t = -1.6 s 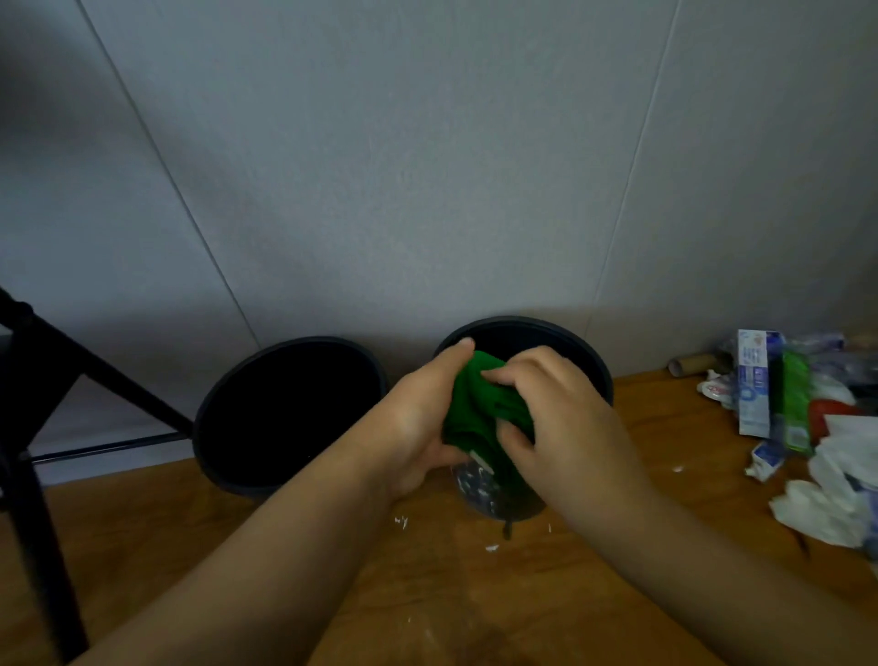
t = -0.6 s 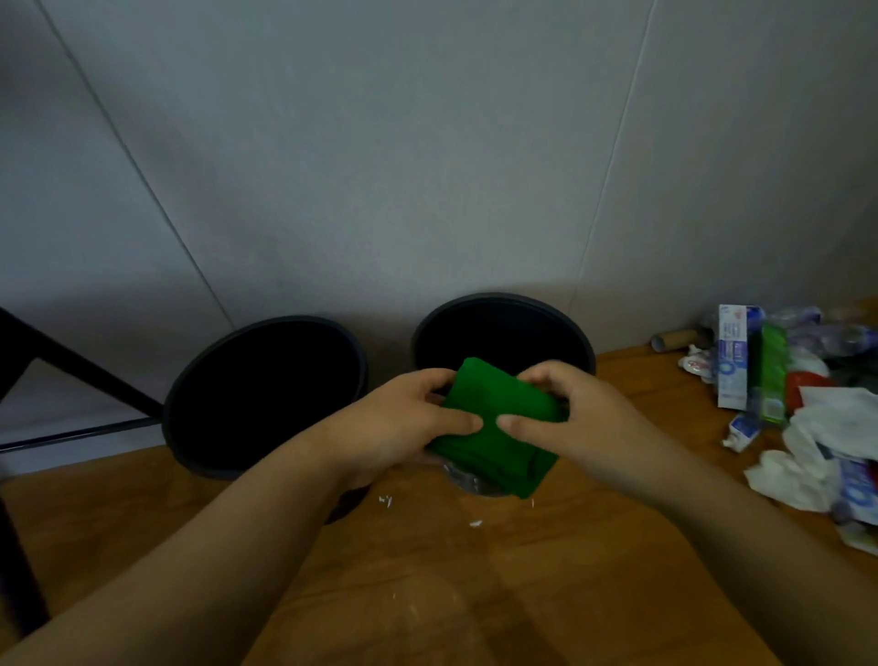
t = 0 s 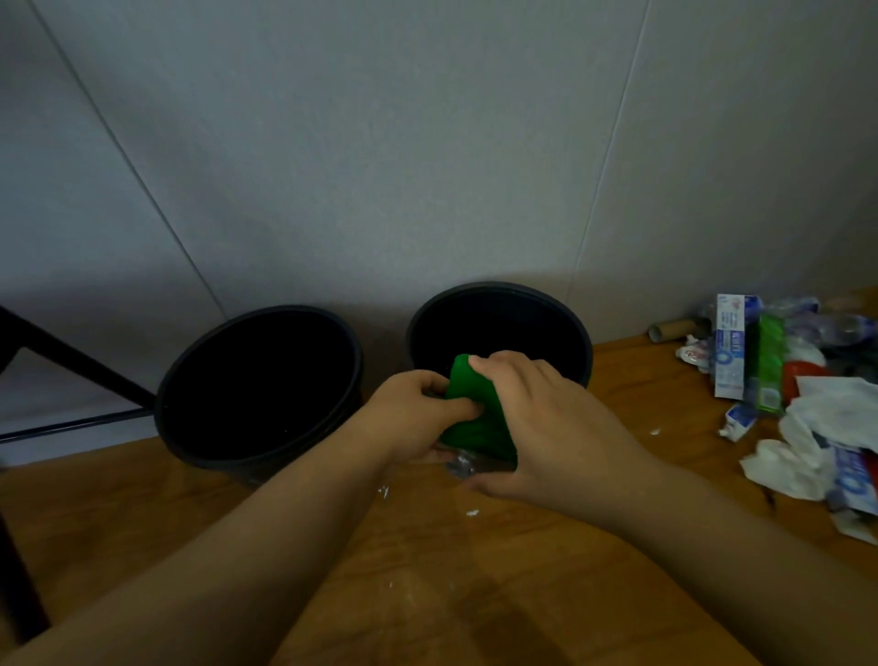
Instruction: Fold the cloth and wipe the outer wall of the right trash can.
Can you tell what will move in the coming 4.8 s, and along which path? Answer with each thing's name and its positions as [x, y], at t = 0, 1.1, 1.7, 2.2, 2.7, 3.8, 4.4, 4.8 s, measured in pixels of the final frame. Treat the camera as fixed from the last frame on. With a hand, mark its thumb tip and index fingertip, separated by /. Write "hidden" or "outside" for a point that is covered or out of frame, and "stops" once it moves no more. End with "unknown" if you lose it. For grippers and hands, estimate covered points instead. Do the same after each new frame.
green cloth: [480, 409] [645, 425] [649, 451] [607, 462] [572, 446] [476, 453] [528, 444] [548, 430]
black trash can with white smears: [498, 373] [503, 370] [534, 402] [547, 458] [543, 454] [531, 465] stops
left hand: [485, 405]/[472, 395] [584, 419]/[558, 388] [531, 366]/[531, 352] [471, 419]/[478, 410] [463, 462]/[478, 475] [441, 422]/[468, 437] [439, 415]/[466, 424] [439, 414]/[466, 426]
right hand: [458, 478]/[468, 348] [642, 397]/[642, 377] [645, 424]/[646, 421] [605, 444]/[603, 420] [567, 437]/[571, 408] [490, 486]/[465, 439] [530, 477]/[519, 429] [544, 457]/[541, 413]

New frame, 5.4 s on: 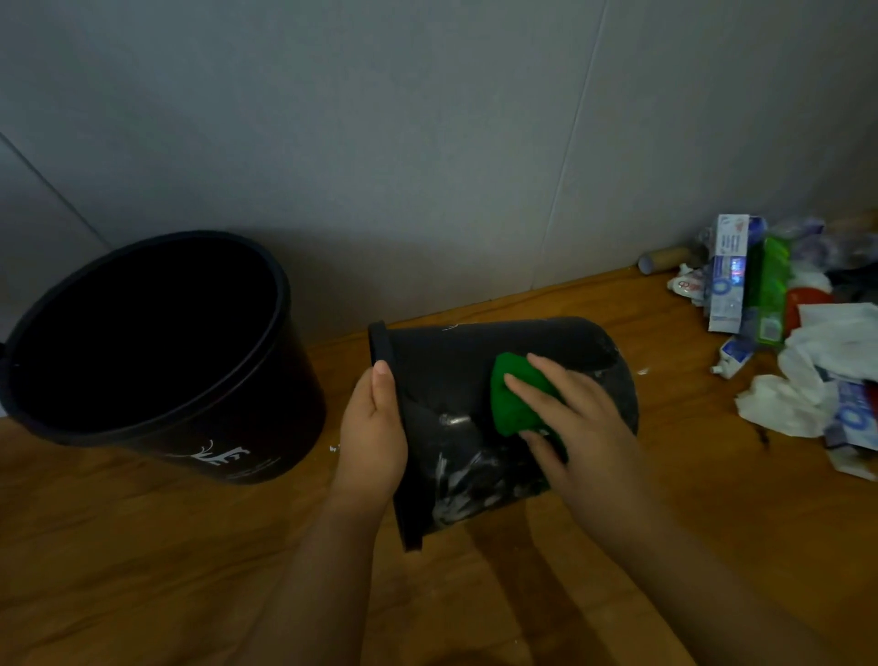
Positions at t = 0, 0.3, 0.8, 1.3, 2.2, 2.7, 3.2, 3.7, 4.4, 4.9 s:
green cloth: [523, 394] [536, 387] [580, 373] [618, 359] [617, 374] [611, 374] [594, 378] [612, 373] [606, 373] [601, 378]
left hand: [380, 357]/[416, 372] [380, 357]/[414, 367] [378, 355]/[412, 365] [378, 355]/[413, 367] [377, 335]/[409, 354] [378, 377]/[405, 425] [372, 359]/[400, 406] [371, 358]/[404, 401] stops
right hand: [525, 435]/[511, 378] [537, 424]/[531, 368] [579, 410]/[575, 354] [611, 381]/[620, 331] [609, 398]/[621, 348] [601, 396]/[610, 346] [591, 413]/[593, 359] [607, 398]/[614, 349] [599, 403]/[608, 355] [592, 412]/[604, 363]

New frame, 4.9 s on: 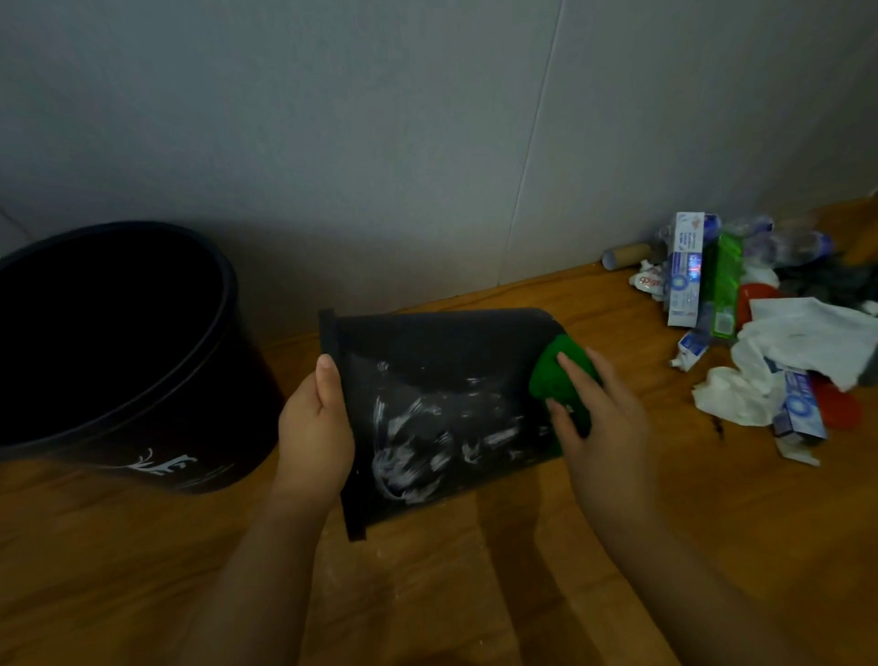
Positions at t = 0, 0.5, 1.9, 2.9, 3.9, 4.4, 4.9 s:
green cloth: [561, 373] [462, 391] [473, 361] [407, 359] [384, 409] [383, 433] [427, 421]
left hand: [325, 352]/[358, 400] [325, 351]/[358, 396] [323, 354]/[358, 396] [320, 354]/[359, 391] [318, 349]/[363, 375] stops
right hand: [553, 407]/[564, 358] [469, 433]/[455, 375] [471, 389]/[471, 336] [414, 380]/[395, 332] [399, 449]/[374, 392] [412, 474]/[373, 423] [447, 460]/[419, 405]

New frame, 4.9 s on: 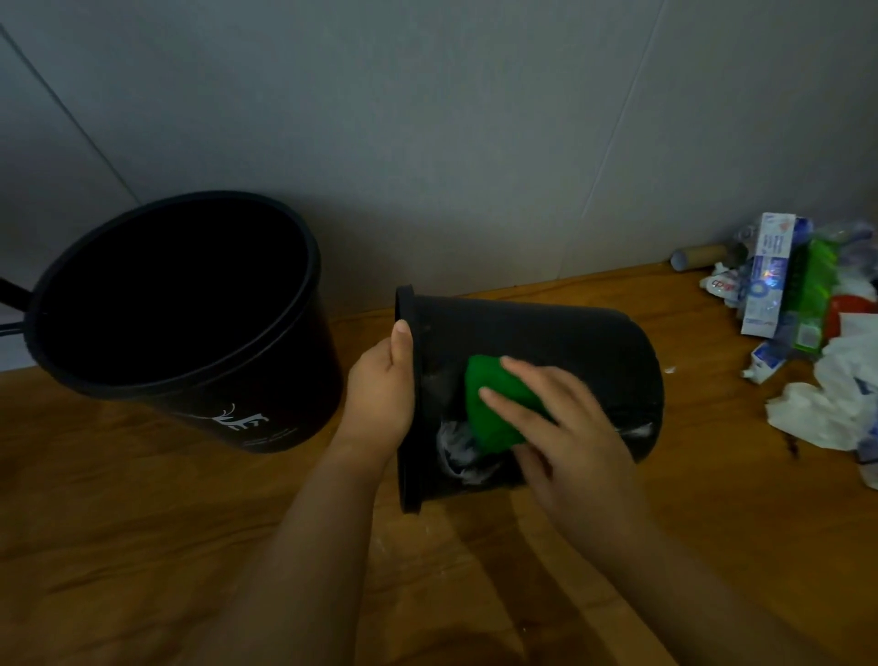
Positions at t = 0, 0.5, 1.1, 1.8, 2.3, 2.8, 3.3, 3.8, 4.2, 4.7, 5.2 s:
green cloth: [499, 404] [474, 406] [477, 370] [493, 384] [457, 409] [456, 424] [506, 400] [589, 376] [607, 368] [611, 374] [607, 383]
left hand: [400, 314]/[433, 351] [406, 329]/[439, 367] [414, 341]/[429, 399] [405, 334]/[439, 372] [404, 331]/[432, 377] [403, 332]/[435, 371] [406, 328]/[430, 373] [403, 327]/[440, 364] [402, 325]/[438, 366] [402, 321]/[437, 366] [401, 317]/[435, 365]
right hand: [516, 445]/[493, 388] [494, 444]/[465, 389] [482, 407]/[469, 350] [505, 423]/[485, 366] [478, 446]/[448, 392] [482, 457]/[446, 413] [520, 442]/[499, 386] [582, 419]/[588, 361] [598, 408]/[606, 351] [603, 415]/[611, 356] [598, 427]/[606, 364]

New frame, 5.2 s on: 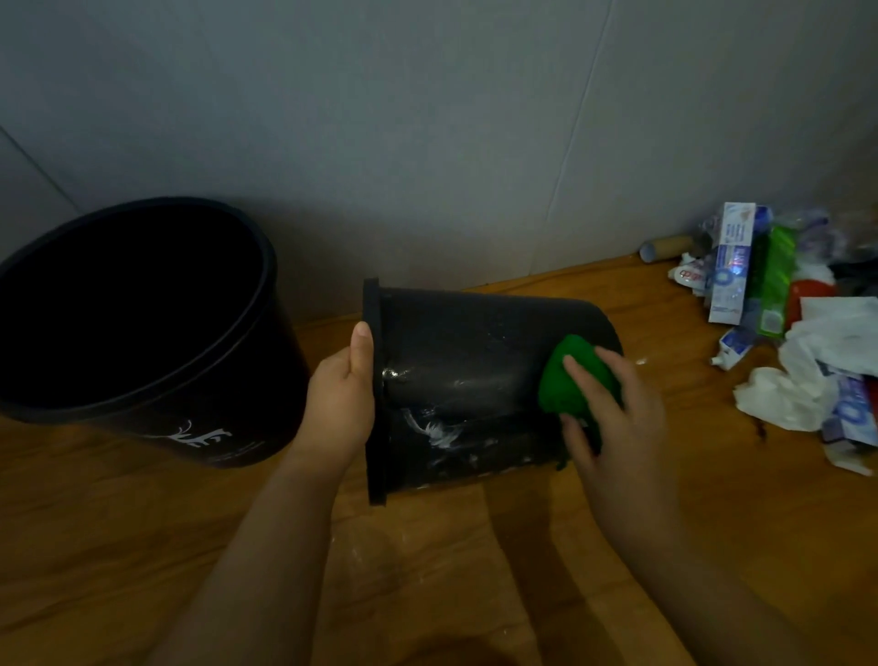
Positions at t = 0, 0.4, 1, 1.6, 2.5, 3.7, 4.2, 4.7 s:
green cloth: [573, 379] [589, 389] [616, 372] [593, 367] [598, 357] [596, 360] [604, 360] [597, 361]
left hand: [361, 322]/[398, 370] [361, 322]/[395, 372] [381, 355]/[403, 389] [365, 338]/[395, 380] [361, 327]/[392, 368] [362, 323]/[398, 360] [360, 321]/[398, 355] [363, 327]/[398, 367]
right hand: [567, 423]/[572, 360] [577, 434]/[587, 369] [605, 404]/[615, 351] [590, 406]/[590, 349] [591, 387]/[599, 334] [585, 384]/[601, 332] [590, 388]/[601, 337] [587, 390]/[593, 341]

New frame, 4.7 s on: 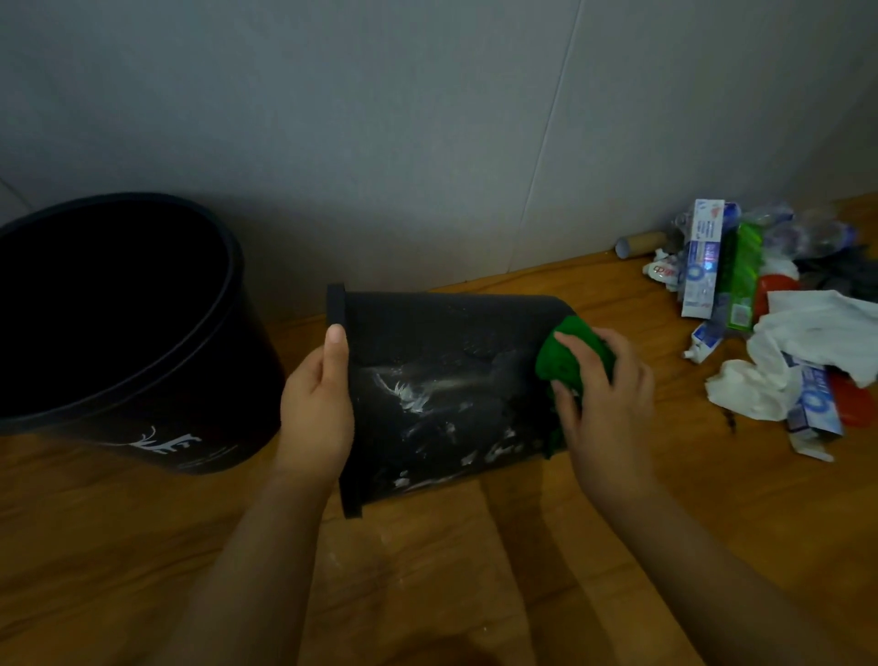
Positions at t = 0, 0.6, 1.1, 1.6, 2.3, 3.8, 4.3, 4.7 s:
green cloth: [571, 357] [524, 370] [514, 358] [450, 379] [425, 358] [397, 415] [413, 392] [408, 402]
black trash can with white smears: [451, 389] [460, 393] [461, 393] [461, 391] [459, 390] [462, 388] [459, 380] [472, 396]
left hand: [332, 326]/[370, 367] [329, 339]/[372, 386] [333, 344]/[377, 386] [334, 342]/[373, 391] [332, 344]/[380, 385] [326, 327]/[372, 374] [332, 353]/[377, 400] [339, 346]/[368, 406]
right hand: [561, 386]/[567, 337] [518, 414]/[514, 354] [506, 395]/[510, 337] [444, 423]/[433, 361] [430, 394]/[412, 340] [412, 454]/[378, 399] [428, 435]/[396, 379] [416, 446]/[386, 391]

